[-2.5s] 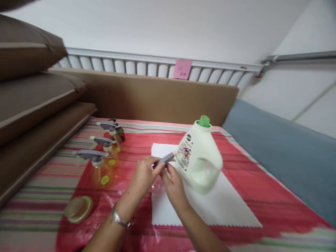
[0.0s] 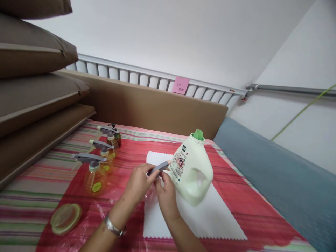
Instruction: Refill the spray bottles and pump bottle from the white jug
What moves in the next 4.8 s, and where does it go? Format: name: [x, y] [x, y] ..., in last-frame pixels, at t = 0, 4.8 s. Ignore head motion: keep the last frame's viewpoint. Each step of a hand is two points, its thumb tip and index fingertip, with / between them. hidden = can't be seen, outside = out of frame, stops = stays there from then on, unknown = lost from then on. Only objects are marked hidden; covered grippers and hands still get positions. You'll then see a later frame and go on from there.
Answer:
clear pink spray bottle with grey trigger: [153, 185] [209, 144]
round dark green bottle: [117, 139] [126, 135]
black pump head with tube: [113, 127] [130, 123]
left hand: [158, 171]/[161, 171] [160, 185]/[163, 184]
right hand: [155, 176]/[154, 171] [128, 124]/[131, 123]

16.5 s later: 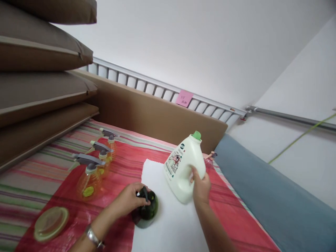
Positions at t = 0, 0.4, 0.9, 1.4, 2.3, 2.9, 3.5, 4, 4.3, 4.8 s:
round dark green bottle: [148, 206] [148, 206] [143, 211] [143, 211] [145, 208] stops
black pump head with tube: [144, 193] [143, 193] [130, 177] [140, 195] [163, 187] [156, 193] stops
left hand: [149, 203]/[151, 194] [148, 205]/[150, 191] [139, 173]/[145, 174] [149, 197]/[162, 193] unknown
right hand: [193, 167]/[194, 175] [185, 173]/[187, 176] [181, 200]/[179, 196] [130, 214]/[132, 196] [155, 191]/[156, 181] [148, 201]/[149, 191] [152, 198]/[148, 190] [152, 198]/[153, 185] [152, 196]/[150, 193] [151, 197]/[151, 192]

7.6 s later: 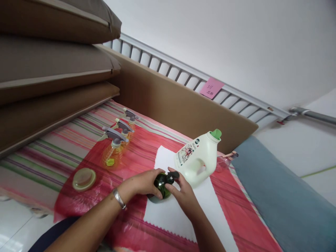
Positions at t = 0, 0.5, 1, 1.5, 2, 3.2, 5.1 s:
round dark green bottle: [162, 186] [162, 186] [163, 186] [161, 186] [162, 187] [162, 186] [232, 174]
black pump head with tube: [172, 176] [172, 175] [174, 176] [174, 177] [174, 179] [173, 176] [246, 169]
right hand: [167, 182]/[168, 170] [167, 182]/[168, 173] [167, 182]/[168, 172] [166, 182]/[169, 173] [167, 183]/[168, 172] [171, 184]/[174, 171] [247, 163]/[248, 162]

